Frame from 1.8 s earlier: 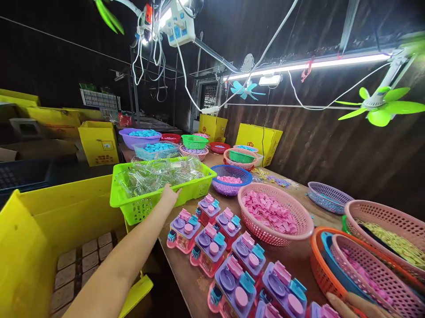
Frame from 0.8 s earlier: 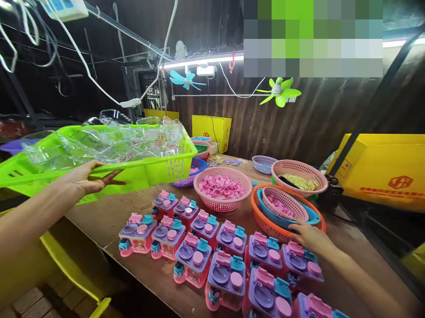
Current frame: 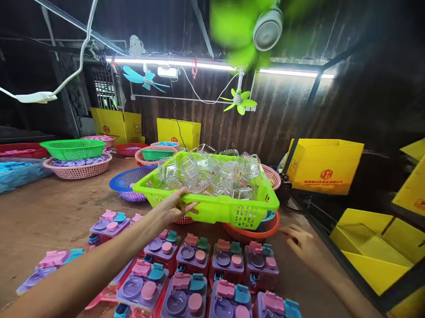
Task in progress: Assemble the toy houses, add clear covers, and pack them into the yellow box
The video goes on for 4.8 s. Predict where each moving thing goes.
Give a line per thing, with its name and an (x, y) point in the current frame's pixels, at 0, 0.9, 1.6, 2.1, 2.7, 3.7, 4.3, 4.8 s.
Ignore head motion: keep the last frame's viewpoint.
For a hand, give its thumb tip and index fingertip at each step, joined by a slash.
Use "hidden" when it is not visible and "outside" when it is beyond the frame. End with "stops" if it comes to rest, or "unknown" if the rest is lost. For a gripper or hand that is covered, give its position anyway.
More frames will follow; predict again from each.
clear plastic cover: hidden (257, 167) (278, 251) (261, 253) (261, 254) (249, 236) (256, 249) (261, 258)
clear plastic cover: hidden hidden (245, 166) (220, 238) (234, 243) (226, 255) stops
right hand: (286, 235)/(277, 231) (257, 172)/(257, 173) (283, 262)/(271, 237) (266, 250)/(257, 237) (270, 262)/(267, 233) (238, 248)/(244, 221) (242, 240)/(235, 223) (269, 184)/(267, 186)

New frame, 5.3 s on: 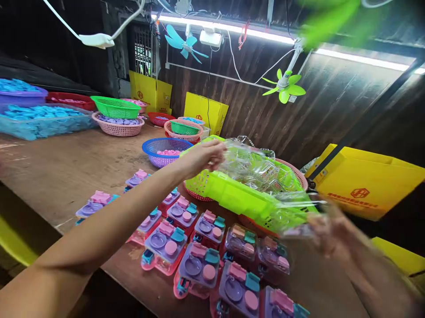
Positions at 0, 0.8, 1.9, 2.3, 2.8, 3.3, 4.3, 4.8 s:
clear plastic cover: (299, 215) (209, 224) hidden hidden (206, 226) stops
clear plastic cover: (234, 159) (188, 198) (190, 209) (181, 210) (179, 208) (179, 213) stops
clear plastic cover: hidden hidden hidden hidden hidden hidden (184, 122) (201, 148)
left hand: (226, 147)/(228, 155) (188, 191)/(179, 200) (189, 222)/(182, 218) (152, 202)/(153, 188) (165, 169)/(171, 161) (209, 142)/(223, 135) (181, 125)/(181, 117) (197, 148)/(205, 147)
right hand: (313, 218)/(297, 204) (219, 213)/(217, 219) (198, 216)/(211, 197) (181, 212)/(188, 189) (173, 213)/(180, 189) (240, 152)/(244, 146) (234, 149)/(237, 156) (223, 167)/(234, 156)

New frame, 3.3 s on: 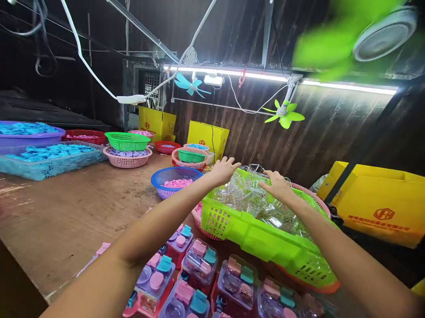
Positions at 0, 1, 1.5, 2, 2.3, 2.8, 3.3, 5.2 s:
clear plastic cover: hidden (202, 156) (218, 182) (177, 195) (154, 203) (153, 221) (155, 222) (152, 224)
clear plastic cover: hidden hidden (251, 193) (261, 182) (175, 230) (174, 233) (174, 231) (178, 237)
left hand: (227, 174)/(240, 166) (201, 160)/(200, 153) (218, 183)/(225, 181) unknown
right hand: (260, 183)/(262, 175) (255, 182)/(258, 188) (246, 203)/(254, 187) (252, 193)/(265, 172) (176, 243)/(179, 210) (174, 242)/(179, 217) (169, 246)/(177, 217) unknown

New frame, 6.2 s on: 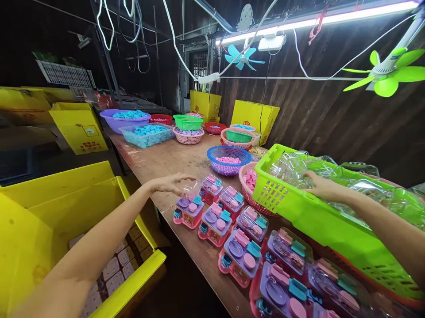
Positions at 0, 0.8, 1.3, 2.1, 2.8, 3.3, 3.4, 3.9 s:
clear plastic cover: hidden hidden (332, 155) (240, 249) (219, 209) (220, 214) stops
clear plastic cover: (302, 181) (320, 173) (373, 161) (290, 240) (242, 243) stops
left hand: (187, 196)/(198, 179) (246, 178)/(248, 157) (343, 161)/(329, 148) (225, 232)/(253, 220) (220, 203)/(218, 180) (227, 198)/(225, 195) (223, 199)/(228, 195) (210, 209)/(229, 198)
right hand: (300, 186)/(303, 174) (311, 176)/(313, 170) (364, 158)/(368, 147) (302, 257)/(309, 220) (246, 251)/(250, 220) (243, 262)/(241, 227) stops

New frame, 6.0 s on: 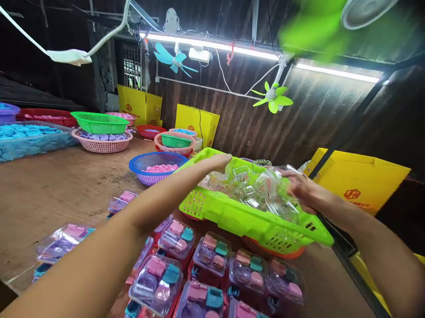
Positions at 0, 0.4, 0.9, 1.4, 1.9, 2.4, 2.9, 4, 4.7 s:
clear plastic cover: (282, 184) (260, 297) outside outside stops
clear plastic cover: (222, 172) (234, 154) (208, 273) (206, 308) (209, 300) stops
clear plastic cover: hidden hidden hidden hidden (296, 184) (307, 178) outside outside outside
left hand: (223, 173)/(230, 162) (228, 154)/(228, 150) (193, 278)/(202, 254) (210, 305)/(216, 261) (184, 308)/(212, 274) (228, 313)/(239, 265) outside outside outside
right hand: (290, 183)/(280, 175) (274, 316)/(257, 289) outside/(245, 289) outside/(214, 271) (296, 184)/(290, 179) (303, 181)/(301, 186) outside outside outside

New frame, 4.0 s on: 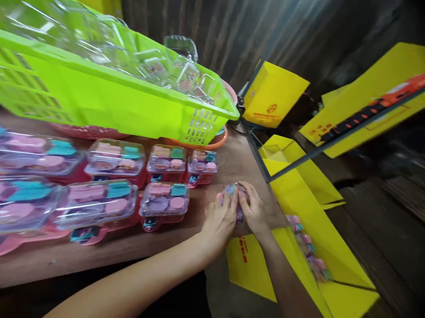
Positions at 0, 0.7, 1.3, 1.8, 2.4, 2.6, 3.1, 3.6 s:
pink and purple toy house: (234, 201) (226, 205) (221, 207) (220, 207) (219, 199) (220, 197) (217, 200) (222, 206)
clear plastic cover: (234, 198) (228, 201) (227, 203) (224, 204) (222, 197) (224, 195) (221, 197) (225, 204)
left hand: (233, 225)/(237, 190) (238, 230)/(215, 189) (239, 229)/(214, 189) (237, 230)/(214, 190) (230, 218)/(216, 189) (228, 213)/(218, 189) (235, 225)/(216, 189) (236, 230)/(214, 192)
right hand: (243, 195)/(239, 183) (224, 200)/(227, 182) (221, 201)/(225, 186) (221, 202)/(224, 187) (221, 202)/(220, 187) (220, 202)/(219, 188) (220, 201)/(220, 187) (224, 201)/(226, 183)

